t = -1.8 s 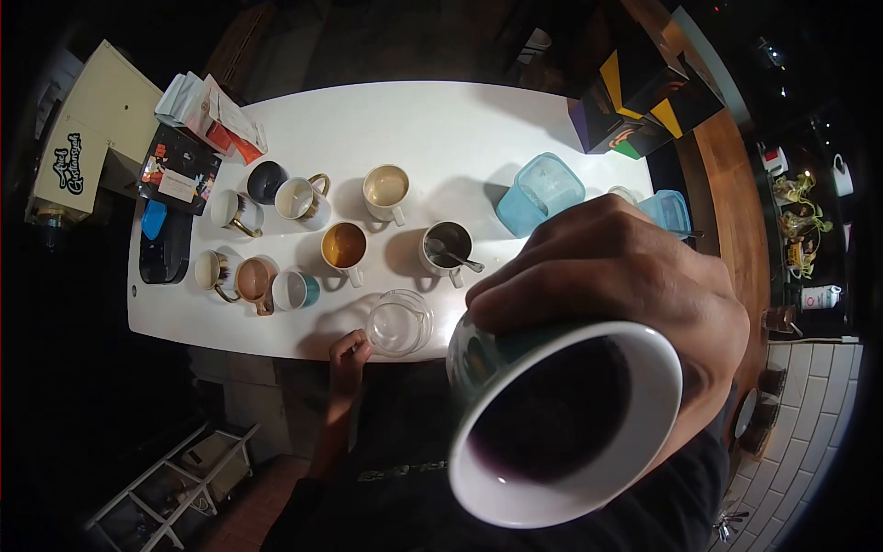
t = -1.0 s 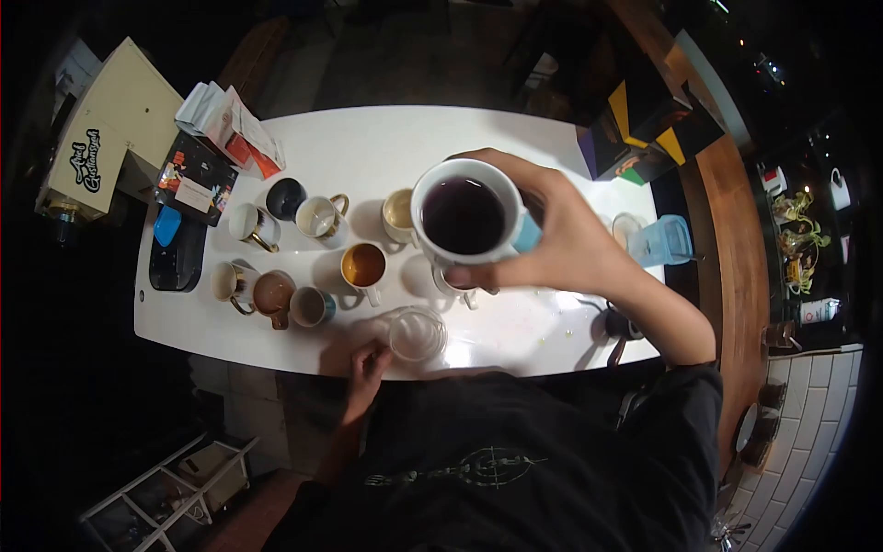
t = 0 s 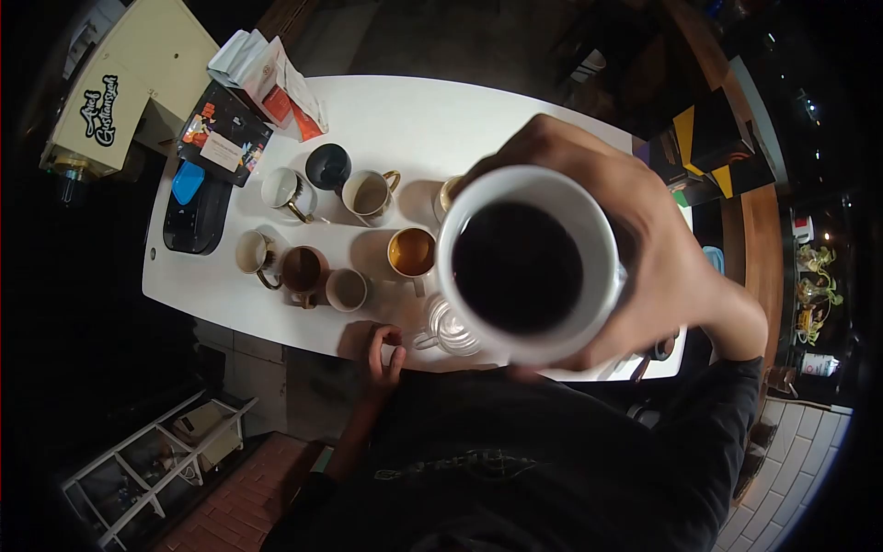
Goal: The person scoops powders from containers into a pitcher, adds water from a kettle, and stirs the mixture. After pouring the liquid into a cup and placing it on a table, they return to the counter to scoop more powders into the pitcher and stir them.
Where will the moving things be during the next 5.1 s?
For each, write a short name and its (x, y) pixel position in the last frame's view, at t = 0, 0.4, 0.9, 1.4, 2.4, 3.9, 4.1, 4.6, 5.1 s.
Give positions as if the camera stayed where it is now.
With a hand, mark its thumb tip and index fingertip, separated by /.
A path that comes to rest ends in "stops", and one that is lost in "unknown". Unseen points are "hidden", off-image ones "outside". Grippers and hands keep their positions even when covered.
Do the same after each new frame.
teal cup with dark drink: (527, 265) hidden hidden hidden (412, 117) (402, 115) stops
left hand: (404, 345)/(398, 329) (405, 343)/(399, 330) (406, 342)/(399, 329) (405, 342)/(399, 330) (408, 345)/(401, 333) outside outside outside (427, 351)/(418, 324)

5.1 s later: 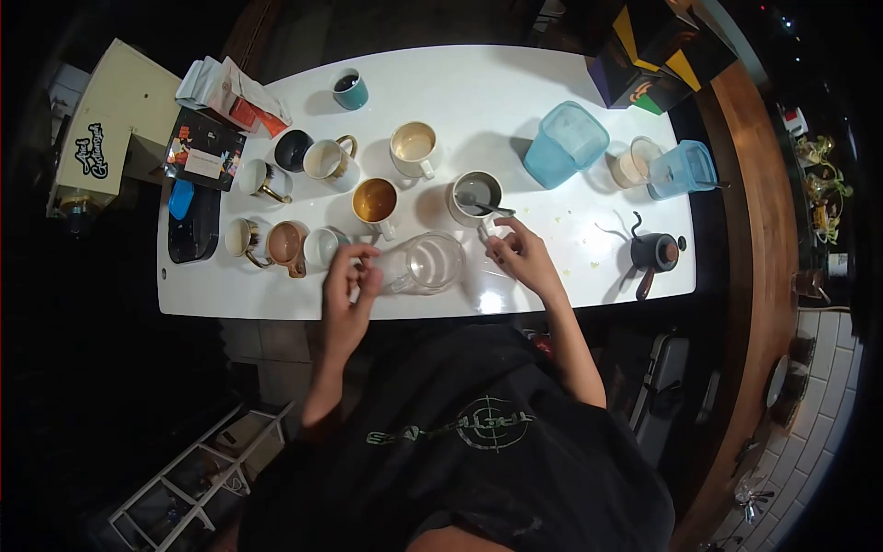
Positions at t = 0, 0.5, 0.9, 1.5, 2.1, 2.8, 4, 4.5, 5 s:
white mug with spoon: (475, 197) (479, 198) (493, 212) stops
left hand: (380, 274)/(372, 253) (408, 284)/(401, 278) (421, 275)/(408, 266) unknown
right hand: (492, 237)/(495, 223) (491, 231)/(485, 238) (518, 240)/(515, 230) (550, 240)/(552, 221) (576, 242)/(571, 229) (581, 240)/(576, 232) (835, 306)/(837, 278) unknown

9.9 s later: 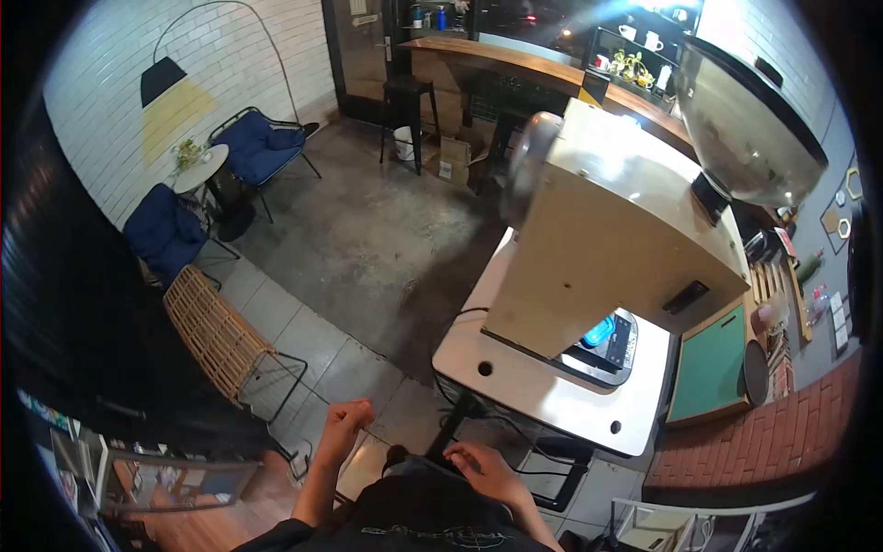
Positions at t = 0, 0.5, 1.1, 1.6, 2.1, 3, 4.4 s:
teal cup with dark drink: (575, 186) (575, 186) (575, 186) (575, 186) (575, 186) (575, 186) (566, 169)
left hand: (365, 404)/(363, 426) (339, 359)/(332, 379) (319, 328)/(317, 332) (309, 249)/(302, 256) (389, 184)/(381, 189) (486, 119)/(487, 121) (476, 123)/(477, 125)
right hand: (455, 456)/(451, 452) (418, 414)/(414, 411) (355, 325)/(352, 328) (341, 250)/(342, 253) (421, 169)/(422, 171) (543, 182)/(557, 195) (558, 167)/(577, 173)

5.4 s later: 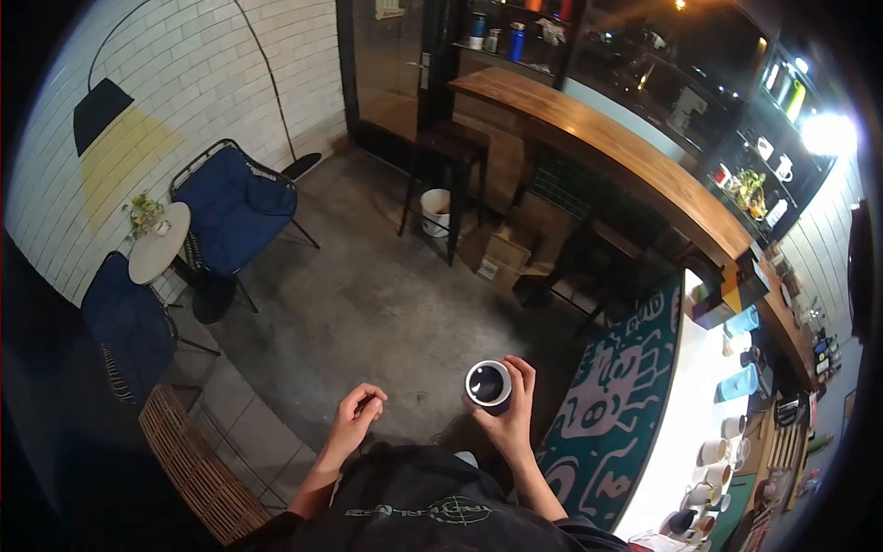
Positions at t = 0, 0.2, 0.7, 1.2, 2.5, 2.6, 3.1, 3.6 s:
teal cup with dark drink: (488, 386) (397, 353) (293, 259) (242, 206) (155, 225) (152, 232) (149, 245) (152, 247)
left hand: (380, 396)/(383, 397) (310, 377)/(313, 378) (250, 296)/(254, 297) (199, 252)/(202, 251) (127, 260)/(128, 260) (119, 266)/(121, 266) (108, 286)/(109, 286) (111, 283)/(112, 283)
right hand: (469, 398)/(497, 362) (384, 367)/(405, 328) (289, 278)/(294, 242) (241, 221)/(240, 195) (155, 233)/(154, 220) (151, 239)/(152, 227) (148, 252)/(149, 239) (151, 255)/(154, 239)

